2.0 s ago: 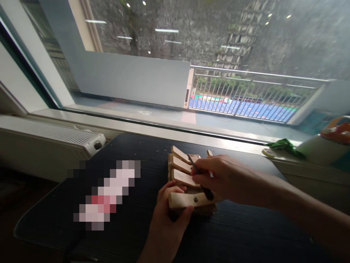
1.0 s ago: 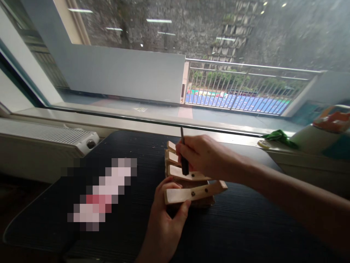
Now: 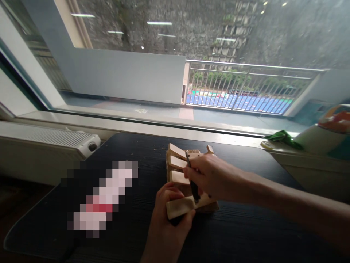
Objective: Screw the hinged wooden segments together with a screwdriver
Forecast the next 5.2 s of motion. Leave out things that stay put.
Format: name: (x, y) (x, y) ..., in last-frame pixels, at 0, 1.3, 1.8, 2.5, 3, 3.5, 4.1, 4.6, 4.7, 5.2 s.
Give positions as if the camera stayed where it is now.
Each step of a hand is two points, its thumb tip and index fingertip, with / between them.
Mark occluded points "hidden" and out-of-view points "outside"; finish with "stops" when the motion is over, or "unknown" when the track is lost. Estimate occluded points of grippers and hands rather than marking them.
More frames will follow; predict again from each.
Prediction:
black-handled screwdriver: (192, 179) (217, 187) (204, 189) (200, 190) (197, 192) (197, 187) (199, 187) (200, 187) (202, 184) (201, 183)
left hand: (189, 208)/(182, 200) (186, 204)/(178, 184) (186, 202)/(180, 186) (185, 205)/(180, 188) (186, 203)/(183, 189) (186, 205)/(184, 192) (185, 205)/(182, 187) stops
right hand: (185, 167)/(193, 182) (213, 194)/(218, 194) (207, 189)/(213, 195) (204, 194)/(205, 195) (209, 198)/(208, 193) (207, 185)/(208, 190) (214, 183)/(213, 188) (215, 190)/(214, 193) (217, 187)/(212, 190) (216, 185)/(221, 192)

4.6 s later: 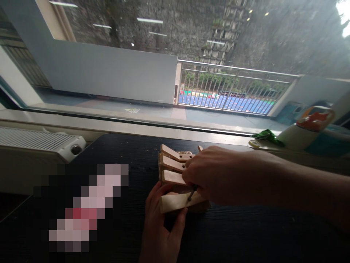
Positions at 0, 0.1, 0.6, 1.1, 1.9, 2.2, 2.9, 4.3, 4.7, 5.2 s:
black-handled screwdriver: (194, 188) (196, 186) (195, 185) (195, 185) (195, 186) (196, 187) (196, 185) (209, 159) (212, 159) (205, 163)
left hand: (180, 207)/(175, 189) (179, 206)/(175, 188) (179, 207)/(176, 189) (179, 207)/(176, 189) (179, 207)/(176, 189) (180, 207)/(176, 188) (179, 207)/(175, 188) (171, 209)/(170, 192) (165, 185)/(163, 167) (174, 185)/(169, 167)
right hand: (208, 190)/(208, 194) (210, 188)/(206, 191) (210, 185)/(214, 192) (215, 183)/(213, 193) (214, 188)/(214, 196) (211, 185)/(216, 196) (209, 185)/(209, 193) (216, 156)/(220, 165) (217, 159)/(210, 157) (209, 161)/(203, 162)

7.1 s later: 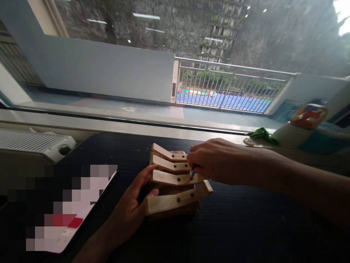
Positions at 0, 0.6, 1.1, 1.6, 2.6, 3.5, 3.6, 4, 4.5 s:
black-handled screwdriver: (195, 166) (196, 166) (196, 164) (200, 164) (204, 162) (200, 168) (200, 168) (194, 165) hidden

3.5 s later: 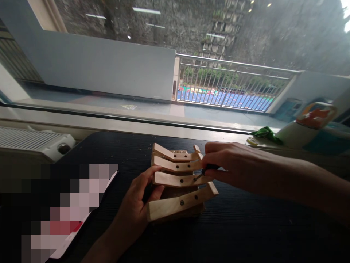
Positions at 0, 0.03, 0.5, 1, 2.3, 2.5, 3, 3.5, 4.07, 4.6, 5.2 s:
black-handled screwdriver: (206, 170) (206, 170) (198, 167) hidden (202, 165) (200, 164) (207, 165) (197, 177) (211, 161) (208, 167) (199, 196)
left hand: (161, 188)/(159, 168) (160, 188)/(159, 169) (160, 187)/(159, 168) (160, 186)/(159, 168) (159, 186)/(159, 168) (161, 185)/(160, 168) (167, 185)/(162, 168) (168, 185)/(161, 175) (166, 187)/(161, 176) (171, 191)/(163, 175) (162, 216)/(159, 192)

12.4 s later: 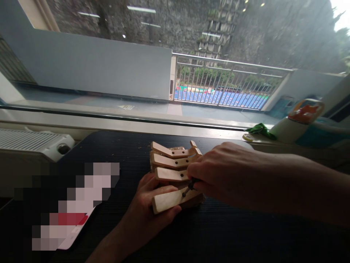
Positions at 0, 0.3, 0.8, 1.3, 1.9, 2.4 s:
left hand: (177, 205)/(182, 192) (177, 205)/(182, 191) (177, 205)/(182, 191) (177, 205)/(182, 192) (177, 205)/(182, 191) (169, 202)/(168, 194)
right hand: (207, 179)/(210, 191) (206, 181)/(208, 198) (205, 181)/(203, 187) (201, 178)/(206, 188) (197, 178)/(201, 186) (206, 185)/(211, 196)

